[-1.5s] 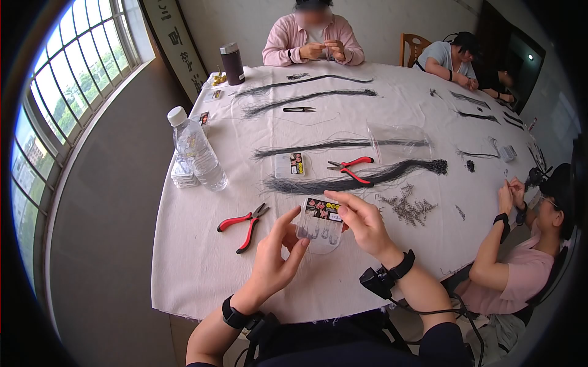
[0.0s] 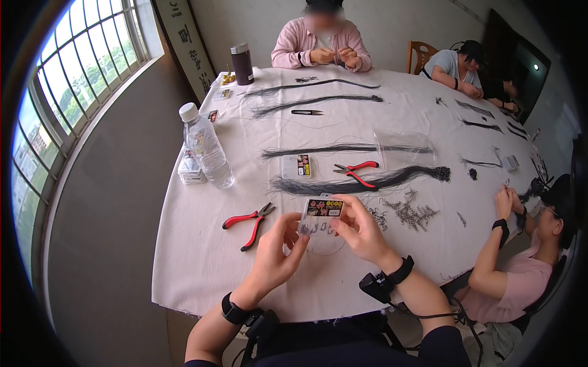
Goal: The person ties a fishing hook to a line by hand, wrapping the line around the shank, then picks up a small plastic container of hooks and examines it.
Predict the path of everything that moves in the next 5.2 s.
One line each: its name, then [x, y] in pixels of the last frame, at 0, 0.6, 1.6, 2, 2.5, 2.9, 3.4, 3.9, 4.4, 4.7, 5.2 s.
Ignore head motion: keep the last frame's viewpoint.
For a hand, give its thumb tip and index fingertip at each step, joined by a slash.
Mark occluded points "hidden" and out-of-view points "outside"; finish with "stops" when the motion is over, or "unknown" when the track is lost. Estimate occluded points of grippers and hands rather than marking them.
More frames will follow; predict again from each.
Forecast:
small clear plastic hook box with black label: [321, 217] [329, 212] [473, 179] [467, 185] [461, 182] [465, 178] stops
small clear plastic hook box with black label: [190, 164] [190, 164] [192, 167] [193, 167] [191, 166] [165, 163] [314, 202] [323, 208] [326, 216] stops
left hand: [306, 238]/[300, 217] [185, 180]/[174, 167] [198, 179]/[183, 160] [198, 176]/[183, 161] [200, 175]/[182, 163] [169, 176]/[150, 164] [319, 229]/[294, 196] [306, 216]/[314, 207] [303, 214]/[305, 196] [306, 218]/[308, 196] [304, 217]/[303, 190]
right hand: [332, 222]/[331, 199] [335, 219]/[336, 197] [473, 176]/[473, 169] [468, 184]/[471, 184] [457, 189]/[462, 182] [449, 172]/[453, 166] [329, 222]/[325, 186] [339, 215]/[334, 186] [326, 238]/[320, 201] [325, 240]/[323, 198] [324, 242]/[344, 183]

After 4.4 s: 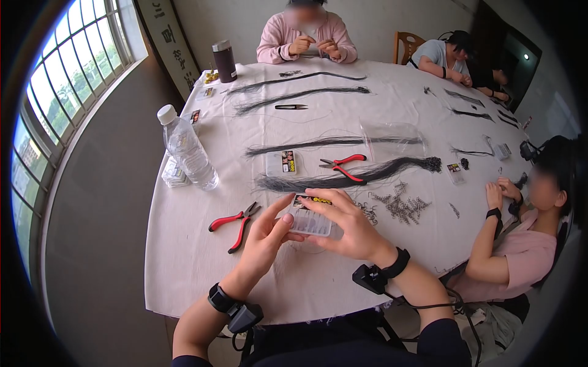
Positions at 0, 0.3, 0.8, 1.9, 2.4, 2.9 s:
small clear plastic hook box with black label: [311, 216] [312, 214] [309, 213] [293, 227] stops
left hand: [288, 213]/[290, 194] [290, 218]/[292, 194] [289, 217]/[287, 188] [268, 202]/[305, 206] [268, 201]/[308, 206] [298, 242]/[304, 201]
right hand: [313, 237]/[304, 199] [312, 240]/[307, 196] [311, 241]/[327, 181] [306, 247]/[299, 232] [305, 243]/[302, 231] [312, 235]/[309, 225]

